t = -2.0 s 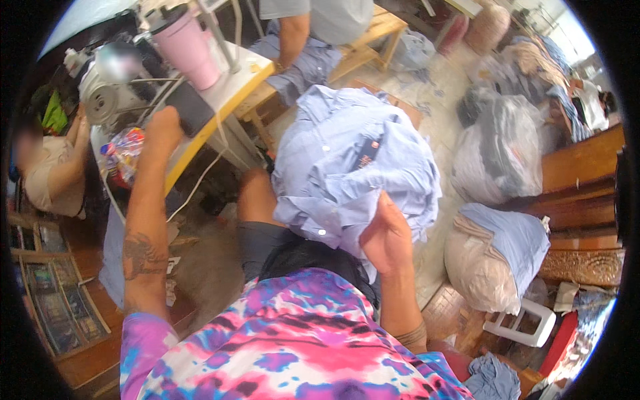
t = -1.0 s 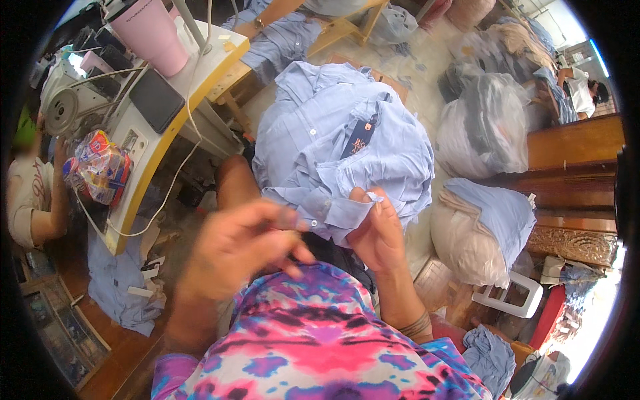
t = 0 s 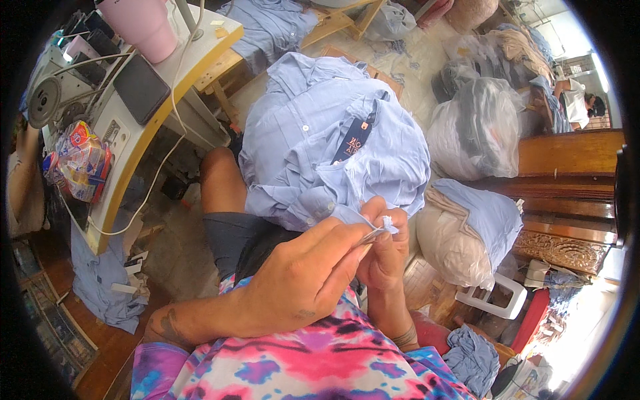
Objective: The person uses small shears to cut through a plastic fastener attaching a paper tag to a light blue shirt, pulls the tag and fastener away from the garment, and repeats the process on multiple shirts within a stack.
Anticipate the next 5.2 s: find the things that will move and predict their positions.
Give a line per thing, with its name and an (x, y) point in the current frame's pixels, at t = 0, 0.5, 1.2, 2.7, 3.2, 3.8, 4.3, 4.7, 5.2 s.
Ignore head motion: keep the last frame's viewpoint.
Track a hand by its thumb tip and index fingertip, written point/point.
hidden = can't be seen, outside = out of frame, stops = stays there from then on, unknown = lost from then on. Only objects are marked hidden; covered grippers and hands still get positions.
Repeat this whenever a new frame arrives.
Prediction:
small red-handled thread shears: (368, 238) (364, 246) (336, 215) (333, 194) (319, 228) (318, 202) (337, 200) (329, 195) (321, 215)
light blue shirt with navy paper tag: (338, 172) (336, 174) (348, 167) (363, 164) (364, 161) (362, 166) (366, 166) (367, 166) (362, 171)
left hand: (361, 253)/(367, 233) (356, 264)/(367, 239) (360, 231)/(358, 207) (359, 209)/(366, 214) (359, 218)/(367, 207) (361, 214)/(354, 215) (360, 209)/(362, 218) (360, 206)/(357, 212) (356, 238)/(340, 234)
right hand: (380, 233)/(377, 224) (378, 240)/(373, 231) (380, 218)/(372, 202) (397, 236)/(401, 227) (397, 230)/(373, 219) (379, 227)/(376, 216) (365, 229)/(372, 216) (384, 230)/(370, 223) (370, 233)/(366, 230)

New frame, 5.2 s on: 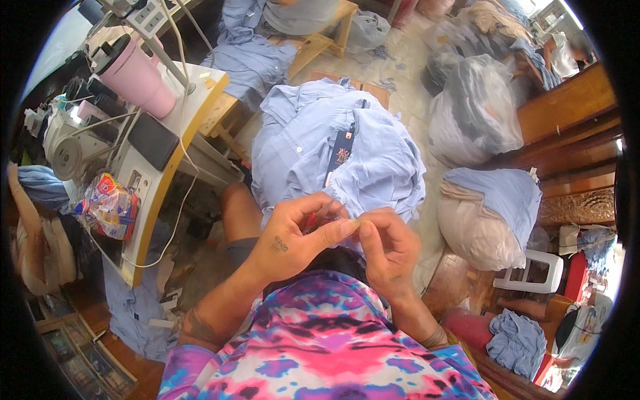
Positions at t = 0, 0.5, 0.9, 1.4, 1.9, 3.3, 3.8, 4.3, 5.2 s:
small red-handled thread shears: (314, 216) (315, 254) (288, 227) (298, 201) (214, 176) (337, 173) (322, 171) (292, 168) (233, 165)
light blue shirt with navy paper tag: (342, 172) (341, 185) (339, 189) (340, 185) (336, 187) (349, 187) (350, 189) (354, 183) (348, 185)
thin light blue fabric strip: hidden hidden (356, 220) (354, 222) (401, 172) (384, 172) (386, 169) (428, 165) (409, 155)
left hand: (348, 230)/(334, 230) (346, 254)/(342, 255) (309, 218)/(313, 224) (318, 207)/(319, 222) (234, 170)/(236, 181) (344, 185)/(339, 176) (344, 177)/(336, 185) (331, 167)/(326, 177) (269, 157)/(266, 172)
right hand: (361, 225)/(359, 223) (350, 245)/(354, 250) (395, 213)/(391, 216) (387, 195)/(382, 213) (479, 151)/(471, 168) (396, 177)/(398, 169) (417, 179)/(420, 177) (438, 154)/(450, 180) (492, 143)/(492, 167)

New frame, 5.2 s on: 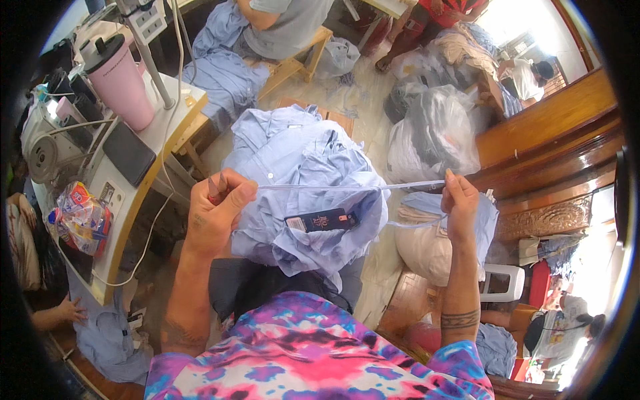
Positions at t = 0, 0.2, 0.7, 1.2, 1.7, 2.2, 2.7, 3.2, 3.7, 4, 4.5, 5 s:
small red-handled thread shears: (217, 189) (226, 197) (240, 193) (176, 227) (140, 248) (282, 200) (261, 173) (278, 157) (312, 149) (313, 153) (247, 161) (156, 294)
light blue shirt with navy paper tag: (320, 212) (320, 215) (325, 205) (322, 204) (317, 204) (316, 209) (318, 198) (307, 196) stops
thin light blue fabric strip: (378, 187) (379, 191) (417, 175) (420, 159) (357, 179) (338, 179) (356, 146) (348, 135) (339, 126) (347, 125) (362, 135) (150, 274)
left hand: (252, 184)/(248, 198) (253, 189)/(251, 205) (258, 187)/(255, 207) (184, 210)/(188, 229) (155, 237)/(158, 252) (294, 203)/(281, 189) (279, 172)/(281, 187) (281, 148)/(287, 176) (336, 149)/(328, 154) (343, 161)/(327, 176) (261, 164)/(248, 166) (163, 289)/(153, 282)
right hand: (452, 174)/(451, 195) (458, 179)/(453, 196) (468, 132)/(461, 148) (506, 102)/(498, 116) (477, 99)/(470, 110) (339, 187)/(335, 173) (364, 113)/(361, 138) (349, 83)/(351, 108) (336, 54)/(340, 80) (344, 49)/(349, 78) (356, 62)/(362, 102) (155, 268)/(156, 239)

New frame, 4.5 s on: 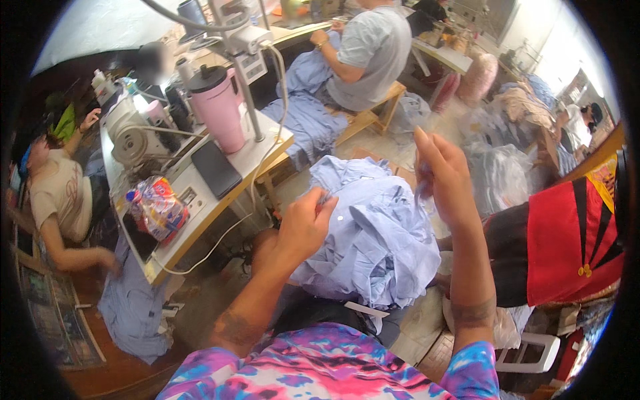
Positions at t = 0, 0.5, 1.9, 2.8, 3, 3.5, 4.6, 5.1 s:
small red-handled thread shears: (323, 200) (216, 287) (80, 275) (98, 219) (76, 256) (107, 204) hidden hidden
light blue shirt with navy paper tag: (368, 242) (368, 242) (368, 242) (368, 242) (368, 242) (368, 242) (363, 257) (371, 251)
thin light blue fabric strip: (420, 192) (227, 266) (256, 285) hidden hidden hidden hidden hidden
left hand: (335, 205)/(323, 204) (224, 285)/(216, 277) (77, 256)/(72, 237) (101, 187)/(74, 175) (80, 219)/(54, 219) (116, 176)/(82, 173) (379, 256)/(383, 234) (370, 233)/(366, 222)
right hand: (420, 131)/(423, 165) (235, 262)/(242, 241) (258, 289)/(259, 268) (369, 264)/(391, 235) (377, 260)/(395, 238) (373, 264)/(386, 245) (400, 264)/(406, 240) (424, 242)/(432, 228)

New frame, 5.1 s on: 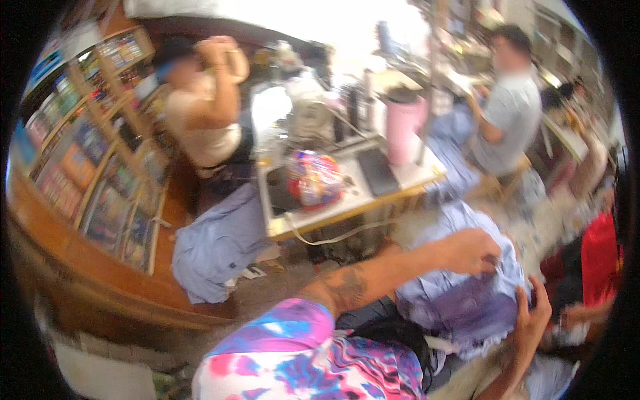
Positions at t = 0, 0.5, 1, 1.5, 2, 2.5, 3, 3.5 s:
small red-handled thread shears: hidden hidden hidden hidden (465, 246) (472, 218) hidden hidden
light blue shirt with navy paper tag: (468, 295) (467, 296) (473, 298) (486, 275) (470, 286) (487, 276) (529, 283) (481, 291)
left hand: (484, 267)/(484, 258) (502, 284)/(506, 262) (490, 289)/(486, 285) (493, 215)/(488, 217) (477, 248)/(469, 246) (484, 227)/(479, 229) (516, 171)/(511, 172) (455, 255)/(454, 254)
right hand: (520, 288)/(528, 279) (500, 289)/(506, 283) (496, 298)/(506, 283) (505, 287)/(511, 279) (492, 282)/(497, 281) (507, 297)/(513, 288) (561, 272)/(557, 268) (491, 310)/(486, 310)

